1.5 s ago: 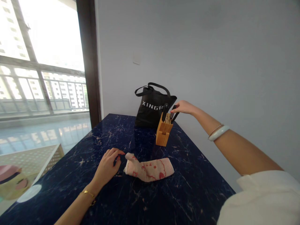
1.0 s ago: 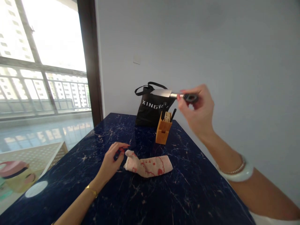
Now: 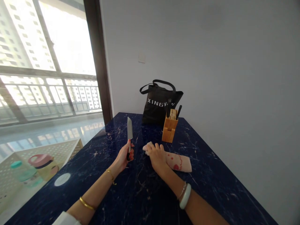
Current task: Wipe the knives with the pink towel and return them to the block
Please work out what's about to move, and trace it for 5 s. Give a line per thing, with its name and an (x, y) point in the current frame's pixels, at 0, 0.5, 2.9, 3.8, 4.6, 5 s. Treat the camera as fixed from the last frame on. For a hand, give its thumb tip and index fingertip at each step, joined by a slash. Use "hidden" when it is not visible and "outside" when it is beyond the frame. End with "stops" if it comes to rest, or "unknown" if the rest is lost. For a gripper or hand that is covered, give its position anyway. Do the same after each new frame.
pink patterned towel: (172, 161) (183, 160) (177, 164) (183, 164) (173, 163) (174, 164)
large knife with black and steel handle: (130, 137) (141, 141) (150, 146) (153, 154) (146, 144) (147, 143)
left hand: (131, 141)/(133, 147) (141, 148)/(142, 154) (147, 160)/(145, 162) (150, 159)/(145, 166) (145, 157)/(142, 159) (147, 157)/(142, 160)
right hand: (151, 150)/(148, 148) (159, 142)/(160, 142) (152, 148)/(152, 146) (166, 139)/(166, 136) (147, 154)/(145, 153) (148, 152)/(147, 152)

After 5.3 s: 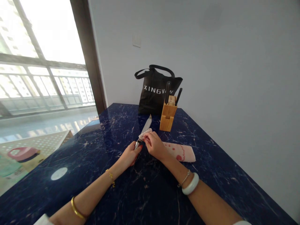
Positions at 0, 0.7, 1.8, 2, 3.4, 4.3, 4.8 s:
pink patterned towel: (173, 151) (179, 151) (173, 152) (172, 152) (172, 152) (179, 151) (184, 152)
large knife with black and steel handle: (144, 131) (147, 139) (143, 131) (146, 131) (143, 131) (147, 139) (149, 141)
left hand: (143, 145)/(139, 148) (144, 149)/(141, 153) (142, 145)/(138, 147) (144, 146)/(140, 147) (144, 145)/(138, 147) (141, 141)/(142, 150) (144, 144)/(143, 152)
right hand: (144, 140)/(142, 139) (153, 132)/(152, 129) (143, 141)/(142, 140) (142, 141)/(140, 140) (145, 141)/(141, 139) (154, 133)/(152, 129) (161, 129)/(161, 125)

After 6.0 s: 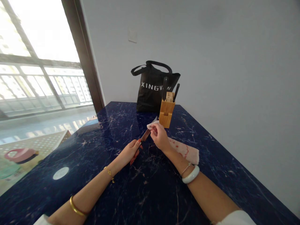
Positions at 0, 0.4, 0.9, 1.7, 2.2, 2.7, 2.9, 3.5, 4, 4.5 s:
pink patterned towel: (179, 148) (173, 149) (172, 149) (170, 150) (173, 150) (174, 150) (175, 150) (176, 150) (172, 150) (179, 149)
large knife with black and steel handle: (145, 136) (145, 131) (145, 130) (141, 128) (144, 129) (146, 133) (145, 135) (144, 131) (143, 128) (147, 135)
left hand: (142, 140)/(141, 147) (141, 145)/(136, 144) (141, 146)/(137, 144) (139, 144)/(134, 142) (141, 145)/(136, 143) (141, 147)/(138, 145) (141, 148)/(138, 145) (140, 145)/(136, 144) (140, 143)/(136, 142) (143, 148)/(139, 145)
right hand: (153, 131)/(151, 127) (143, 135)/(141, 134) (142, 137)/(139, 136) (142, 140)/(139, 137) (145, 140)/(143, 137) (146, 136)/(143, 133) (148, 134)/(144, 130) (146, 136)/(143, 133) (143, 141)/(140, 138) (159, 126)/(159, 123)

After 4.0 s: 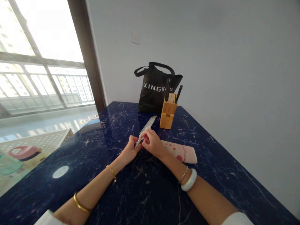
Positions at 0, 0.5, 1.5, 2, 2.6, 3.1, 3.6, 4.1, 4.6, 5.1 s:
pink patterned towel: (174, 151) (181, 150) (180, 149) (174, 150) (168, 150) (164, 150) (161, 151) (164, 151) stops
large knife with black and steel handle: (146, 129) (149, 136) (147, 136) (145, 133) (140, 129) (138, 125) (135, 123) (133, 124) (139, 125) (141, 125)
left hand: (143, 143)/(138, 142) (146, 148)/(141, 146) (145, 148)/(141, 145) (144, 140)/(140, 140) (129, 131)/(137, 141) (126, 132)/(131, 136) (124, 132)/(133, 131) (131, 133)/(129, 129) (129, 131)/(135, 130) (131, 132)/(133, 127)
right hand: (146, 141)/(142, 138) (161, 127)/(161, 123) (156, 128)/(155, 124) (148, 133)/(146, 131) (141, 137)/(137, 135) (135, 143)/(131, 140) (132, 147)/(128, 144) (140, 139)/(137, 135) (138, 140)/(135, 137) (140, 139)/(137, 134)

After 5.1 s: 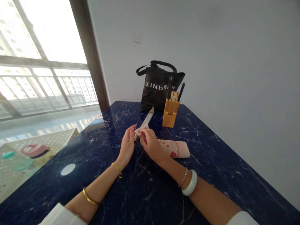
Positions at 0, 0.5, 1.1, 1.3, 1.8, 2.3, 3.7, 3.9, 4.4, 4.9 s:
pink patterned towel: (168, 148) (165, 148) (165, 148) (167, 148) (170, 148) (156, 149) stops
large knife with black and steel handle: (144, 124) (143, 129) (145, 133) (144, 132) (133, 122) (143, 125) (180, 84) (179, 84) (177, 95) (177, 95)
small black-handled paring knife: (181, 92) (181, 92) (181, 92) (181, 92) (181, 92) (181, 92) (181, 92) (181, 92) (180, 92) (188, 47)
left hand: (134, 130)/(136, 126) (123, 129)/(134, 129) (127, 131)/(137, 131) (129, 130)/(137, 132) (126, 127)/(125, 123) (135, 131)/(135, 125) (142, 137)/(142, 132) (141, 137)/(141, 132) (141, 137)/(142, 133) (143, 136)/(145, 132)
right hand: (143, 137)/(139, 132) (137, 143)/(133, 140) (135, 145)/(132, 142) (141, 139)/(138, 137) (142, 134)/(142, 123) (142, 131)/(142, 129) (175, 84)/(182, 80) (172, 87)/(179, 83) (178, 82)/(178, 86) (226, 41)/(221, 28)

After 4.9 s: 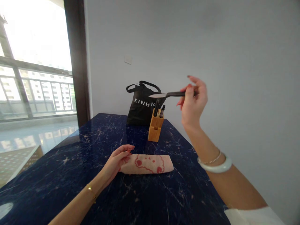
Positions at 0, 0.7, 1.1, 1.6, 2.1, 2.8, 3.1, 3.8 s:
pink patterned towel: (146, 164) (145, 164) (167, 159) (162, 161) (161, 161) stops
small black-handled paring knife: (171, 94) (102, 143) (120, 147) (131, 144) (131, 146) stops
left hand: (131, 152)/(133, 148) (107, 143)/(110, 143) (121, 149)/(124, 153) (127, 154)/(127, 159) (127, 156)/(126, 160) stops
right hand: (191, 88)/(188, 79) (116, 172)/(116, 168) (144, 148)/(143, 147) (134, 148)/(134, 146) (132, 150)/(132, 151) (132, 151)/(132, 152) (133, 150)/(133, 147) (134, 152)/(131, 152)

